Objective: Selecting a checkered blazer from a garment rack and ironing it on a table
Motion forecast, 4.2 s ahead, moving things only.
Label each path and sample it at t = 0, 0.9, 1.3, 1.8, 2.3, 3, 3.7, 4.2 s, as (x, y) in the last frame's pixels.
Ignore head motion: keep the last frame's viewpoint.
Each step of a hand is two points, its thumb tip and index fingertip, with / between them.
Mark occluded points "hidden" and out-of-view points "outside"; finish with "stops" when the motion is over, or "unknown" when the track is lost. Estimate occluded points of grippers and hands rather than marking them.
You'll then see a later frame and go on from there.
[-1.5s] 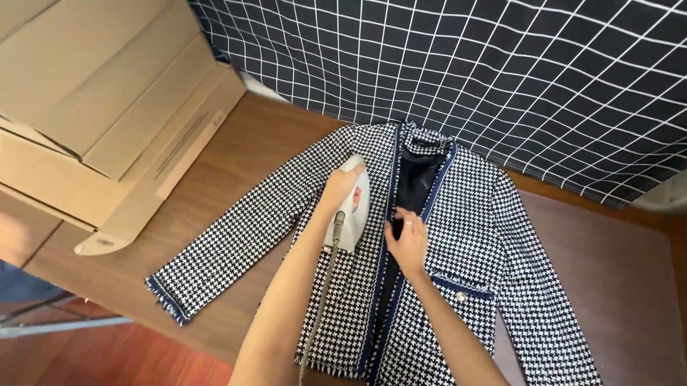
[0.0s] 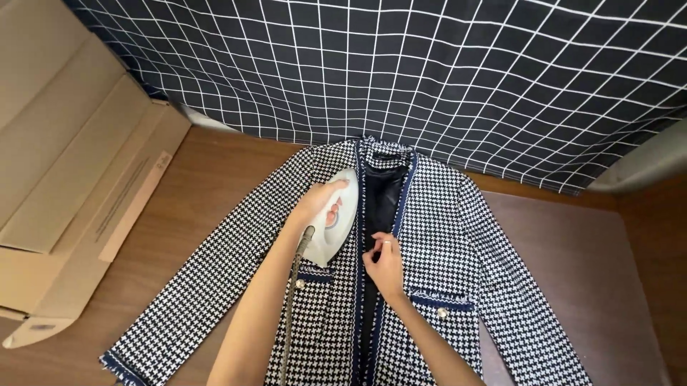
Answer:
white corded iron: (331, 218) (337, 206) (319, 224) (336, 267) (340, 296) (334, 348) (325, 348) outside
left hand: (348, 184)/(343, 201) (348, 169)/(344, 183) (330, 190)/(324, 202) (351, 232)/(346, 244) (353, 261)/(348, 269) (344, 314)/(337, 320) (341, 316)/(334, 317) (327, 360)/(324, 362)
right hand: (372, 252)/(374, 241) (368, 245)/(370, 234) (355, 249)/(366, 237) (380, 254)/(377, 249) (377, 274)/(372, 261) (362, 280)/(359, 269) (360, 336)/(355, 315) (358, 335)/(353, 312)

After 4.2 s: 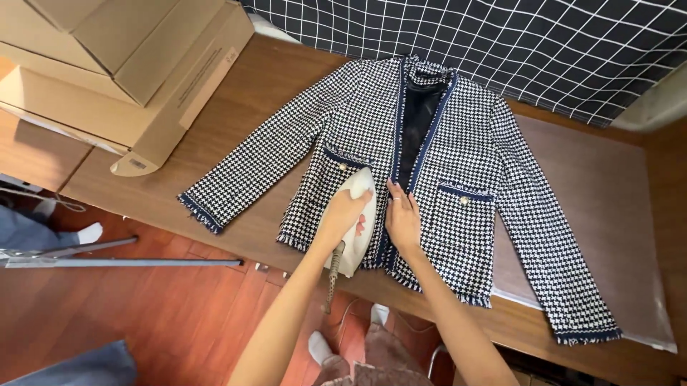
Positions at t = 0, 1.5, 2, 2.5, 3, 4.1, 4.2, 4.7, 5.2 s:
white corded iron: (353, 222) (334, 219) (318, 206) (315, 187) (312, 201) (318, 158) (316, 161) (305, 208) (311, 184)
left hand: (371, 192)/(364, 205) (352, 192)/(342, 201) (334, 176)/(326, 191) (333, 157)/(322, 168) (326, 172)/(317, 182) (335, 128)/(325, 137) (335, 131)/(323, 141) (320, 183)/(312, 192) (328, 153)/(317, 162)
right hand: (390, 202)/(389, 181) (385, 199)/(390, 186) (351, 206)/(357, 185) (351, 202)/(357, 180) (352, 209)/(355, 188) (357, 203)/(358, 182) stops

